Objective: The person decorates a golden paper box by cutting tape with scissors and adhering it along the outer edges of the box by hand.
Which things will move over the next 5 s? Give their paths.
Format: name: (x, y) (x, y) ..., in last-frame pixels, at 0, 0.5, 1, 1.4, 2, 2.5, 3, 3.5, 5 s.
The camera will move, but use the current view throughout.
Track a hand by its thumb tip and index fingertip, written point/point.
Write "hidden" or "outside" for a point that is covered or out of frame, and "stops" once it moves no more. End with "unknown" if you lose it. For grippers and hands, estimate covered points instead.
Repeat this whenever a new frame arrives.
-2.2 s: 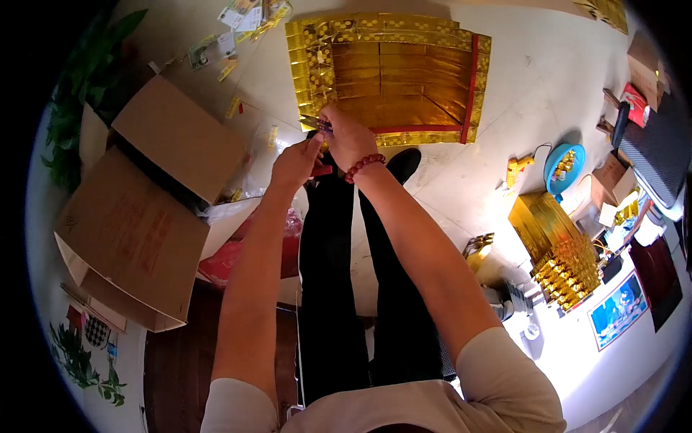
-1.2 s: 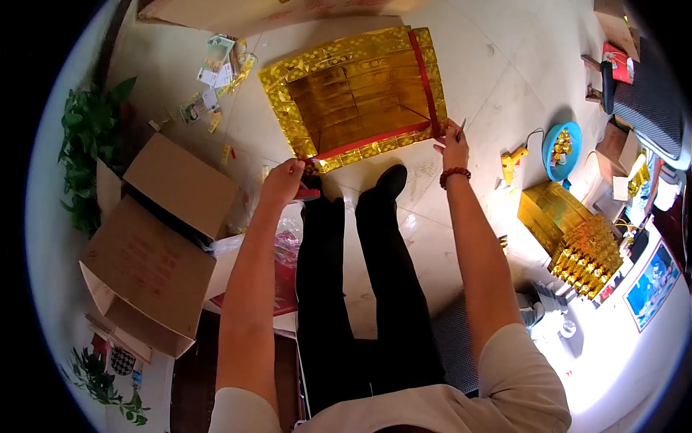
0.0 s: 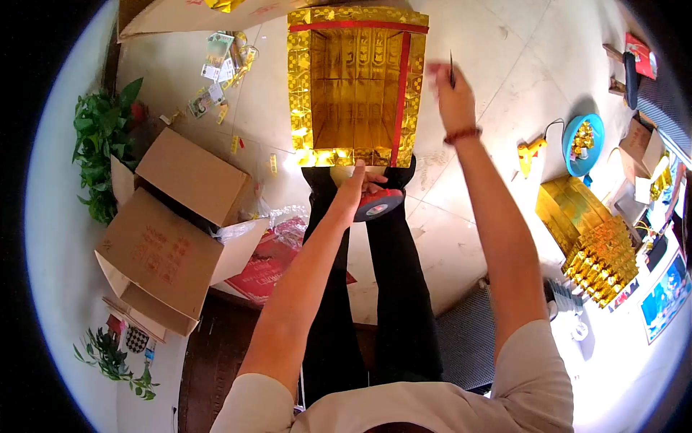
black and red tape roll: (378, 204) (354, 204) (338, 231) (326, 213) (296, 213) (298, 221) (341, 232) (342, 233) hidden
small purple scissors: (452, 71) (388, 196) (371, 201) (349, 187) (322, 179) (336, 182) (366, 187) (381, 199) hidden
left hand: (360, 159)/(384, 180) (342, 178)/(355, 188) (344, 221)/(346, 211) (335, 219)/(326, 207) (310, 223)/(292, 204) (320, 250)/(296, 212) (347, 251)/(337, 219) (377, 265)/(343, 213) unknown
right hand: (437, 70)/(428, 70) (366, 204)/(373, 203) (358, 212)/(364, 212) (341, 190)/(349, 185) (308, 186)/(316, 174) (318, 202)/(328, 193) (356, 200)/(362, 195) (368, 206)/(376, 195) unknown

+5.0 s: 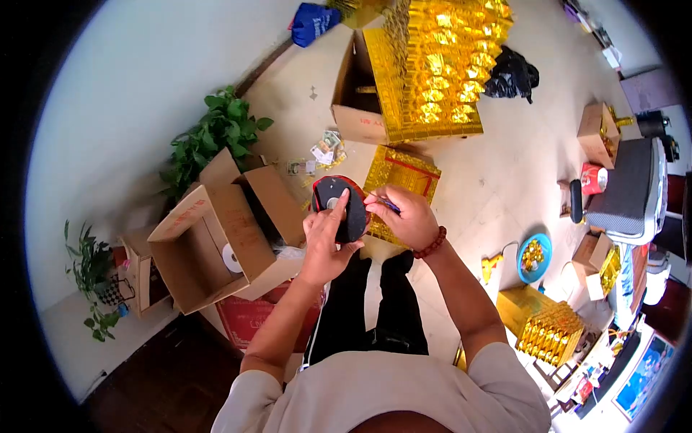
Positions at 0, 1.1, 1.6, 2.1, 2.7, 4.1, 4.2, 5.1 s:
black and red tape roll: (339, 209) (338, 400) outside hidden hidden outside outside (406, 423)
small purple scissors: (387, 204) (445, 390) outside outside hidden outside outside (538, 421)
left hand: (358, 246)/(346, 196) (329, 396)/(301, 421) outside outside unknown
right hand: (372, 207)/(375, 197) (407, 414)/(419, 384) outside unknown

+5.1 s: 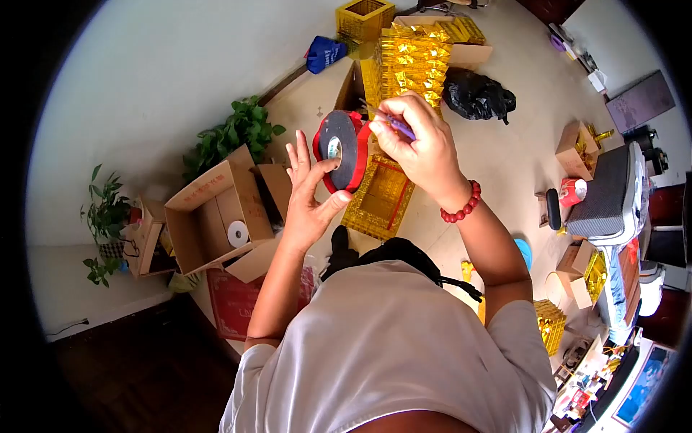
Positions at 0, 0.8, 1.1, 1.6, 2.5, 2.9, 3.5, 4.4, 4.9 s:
black and red tape roll: (341, 150) (331, 236) (325, 235) (331, 243) (341, 230) (341, 226) stops
small purple scissors: (397, 124) (428, 131) (405, 157) (394, 175) (382, 167) (379, 163) stops
left hand: (354, 198)/(341, 165) (334, 234)/(337, 236) (327, 234)/(332, 239) (339, 240)/(333, 246) (347, 230)/(338, 237) (347, 222)/(340, 232) stops
right hand: (374, 127)/(387, 111) (415, 133)/(421, 136) (395, 158)/(400, 162) (386, 174)/(391, 178) (376, 169)/(380, 170) (373, 165)/(377, 166) stops

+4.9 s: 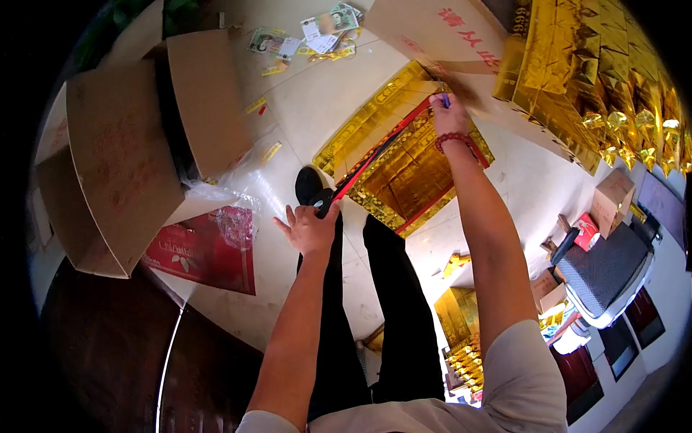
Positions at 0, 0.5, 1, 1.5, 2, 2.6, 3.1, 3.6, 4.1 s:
small purple scissors: (444, 99) (445, 99) (447, 99) (446, 99) (448, 100) (447, 99) (448, 97) (363, 210) (349, 206)
left hand: (336, 204)/(315, 212) (335, 203)/(312, 216) (334, 202)/(310, 214) (334, 200)/(311, 215) (334, 203)/(312, 215) (332, 201)/(310, 214) (334, 198)/(313, 211) (335, 199)/(314, 204) (334, 201)/(321, 197)
right hand: (431, 96)/(440, 99) (432, 96)/(439, 99) (432, 96)/(440, 99) (432, 97)/(439, 100) (433, 96)/(439, 99) (433, 96)/(439, 100) (435, 95)/(445, 96) (365, 207)/(364, 210) (350, 209)/(350, 221)

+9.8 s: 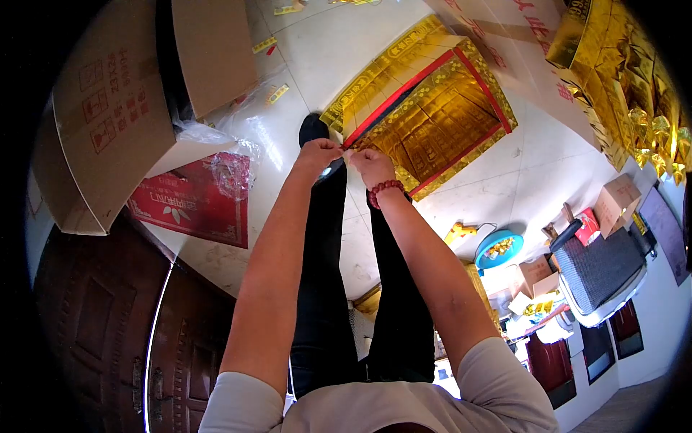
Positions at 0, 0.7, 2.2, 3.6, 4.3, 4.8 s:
black and red tape roll: (328, 169) (328, 164) (381, 242) (406, 271) (408, 272) (417, 274)
small purple scissors: (353, 150) (350, 153) (422, 240) (427, 260) (452, 265) (436, 266)
left hand: (342, 152)/(338, 151) (338, 154)/(334, 153) (388, 242)/(388, 233) (417, 265)/(417, 246) (422, 263)/(423, 245) (421, 265)/(418, 252)
right hand: (349, 152)/(353, 165) (347, 154)/(350, 165) (414, 241)/(407, 238) (424, 261)/(417, 255) (443, 263)/(443, 257) (430, 262)/(436, 251)

